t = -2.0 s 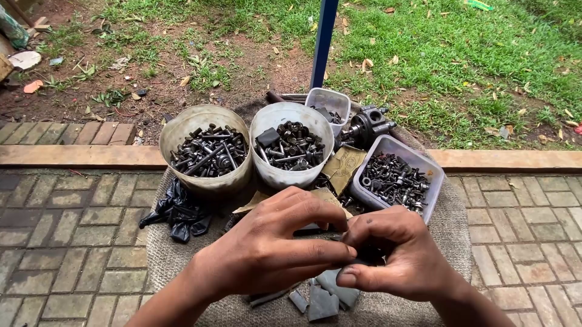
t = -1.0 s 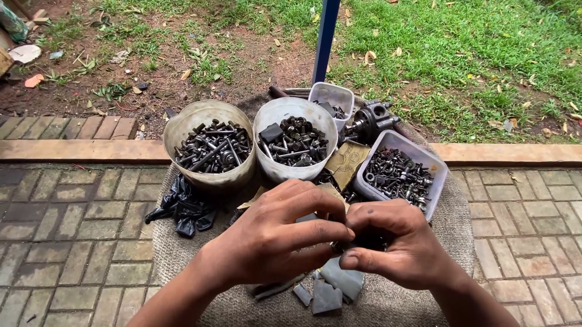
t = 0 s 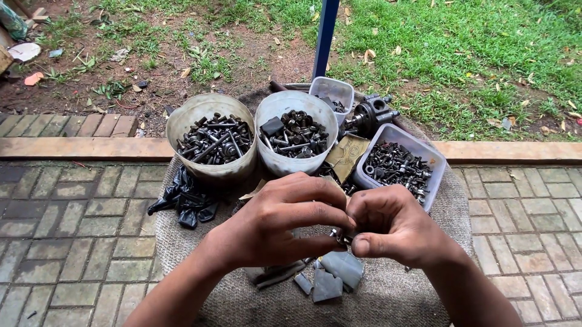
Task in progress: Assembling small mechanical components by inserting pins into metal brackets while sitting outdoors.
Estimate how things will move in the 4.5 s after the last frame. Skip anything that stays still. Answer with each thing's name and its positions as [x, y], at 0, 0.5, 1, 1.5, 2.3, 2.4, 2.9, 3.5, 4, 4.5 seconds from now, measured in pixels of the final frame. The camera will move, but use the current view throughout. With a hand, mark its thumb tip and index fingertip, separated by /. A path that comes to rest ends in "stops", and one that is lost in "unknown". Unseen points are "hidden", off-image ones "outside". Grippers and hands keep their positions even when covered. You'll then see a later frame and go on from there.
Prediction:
folded gray sandpaper piece: [351, 236] [354, 234] [362, 243] [355, 240] [359, 237] [358, 236] [357, 236] [359, 232] [360, 237] [360, 238]
right hand: [354, 247]/[353, 236] [366, 238]/[348, 230] [359, 254]/[351, 235] [349, 253]/[354, 228] [354, 249]/[357, 227] [352, 250]/[355, 228] [352, 248]/[356, 228] [353, 241]/[357, 225] [352, 252]/[357, 229] [352, 253]/[358, 230]

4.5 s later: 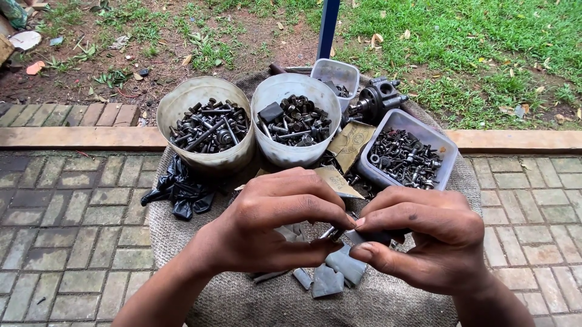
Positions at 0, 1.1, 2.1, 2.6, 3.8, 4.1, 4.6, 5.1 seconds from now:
folded gray sandpaper piece: [361, 236] [360, 233] [358, 233] [354, 228] [355, 225] [353, 224] [353, 223] [350, 217]
left hand: [345, 239]/[353, 224] [345, 241]/[348, 226] [346, 236]/[352, 222] [335, 224]/[345, 214] [346, 232]/[346, 211] [350, 238]/[351, 214] [349, 235]/[347, 213] [346, 230]/[345, 207]
right hand: [351, 253]/[359, 227] [352, 247]/[355, 224] [348, 247]/[354, 225] [344, 240]/[354, 222] [362, 230]/[358, 223] [359, 228]/[361, 220] [356, 229]/[359, 217] [358, 218]/[362, 210]

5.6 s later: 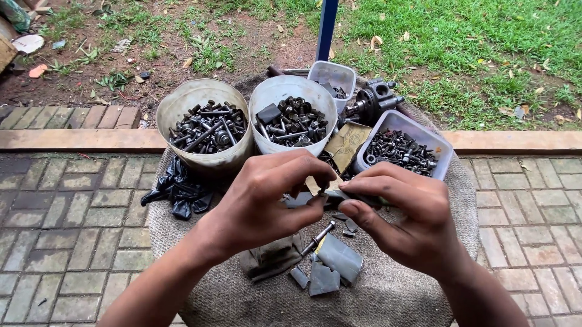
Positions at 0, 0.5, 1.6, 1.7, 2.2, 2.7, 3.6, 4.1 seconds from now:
folded gray sandpaper piece: [341, 195] [340, 217] [331, 215] stops
tiny dark metal component: [322, 193] [314, 202] [319, 214] stops
left hand: [327, 194]/[330, 178] [313, 202]/[321, 188] [325, 214]/[324, 203] [329, 216]/[322, 203] [325, 215]/[324, 205] [331, 223]/[325, 207] [328, 218]/[323, 204] [325, 217]/[324, 204]
right hand: [343, 205]/[344, 190] [340, 233]/[335, 210] [331, 227]/[329, 209] stops

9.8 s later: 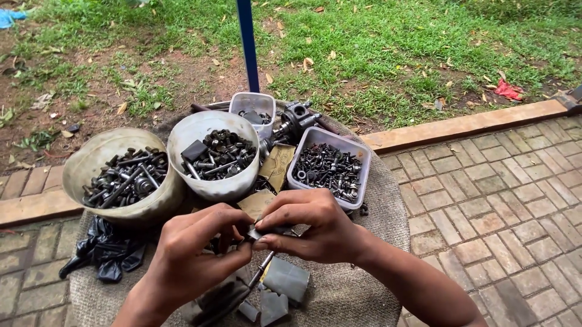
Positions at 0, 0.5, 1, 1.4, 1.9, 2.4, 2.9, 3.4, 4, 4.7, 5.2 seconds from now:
folded gray sandpaper piece: [256, 234] [254, 239] [255, 242] [254, 238] [251, 241] [250, 244] stops
left hand: [254, 238]/[249, 224] [255, 240]/[253, 224] [264, 247]/[253, 226] [252, 240]/[249, 228] [248, 242]/[245, 230] [254, 247]/[247, 230] [256, 249]/[246, 227] [258, 251]/[249, 230] [257, 249]/[251, 233] [255, 247]/[249, 230] [262, 249]/[252, 226]
right hand: [258, 244]/[257, 230] [258, 248]/[256, 232] [258, 253]/[257, 236] [256, 250]/[255, 232] [253, 254]/[252, 235] [253, 255]/[253, 238] [253, 257]/[253, 241] [252, 260]/[253, 244] [253, 257]/[254, 241] stops

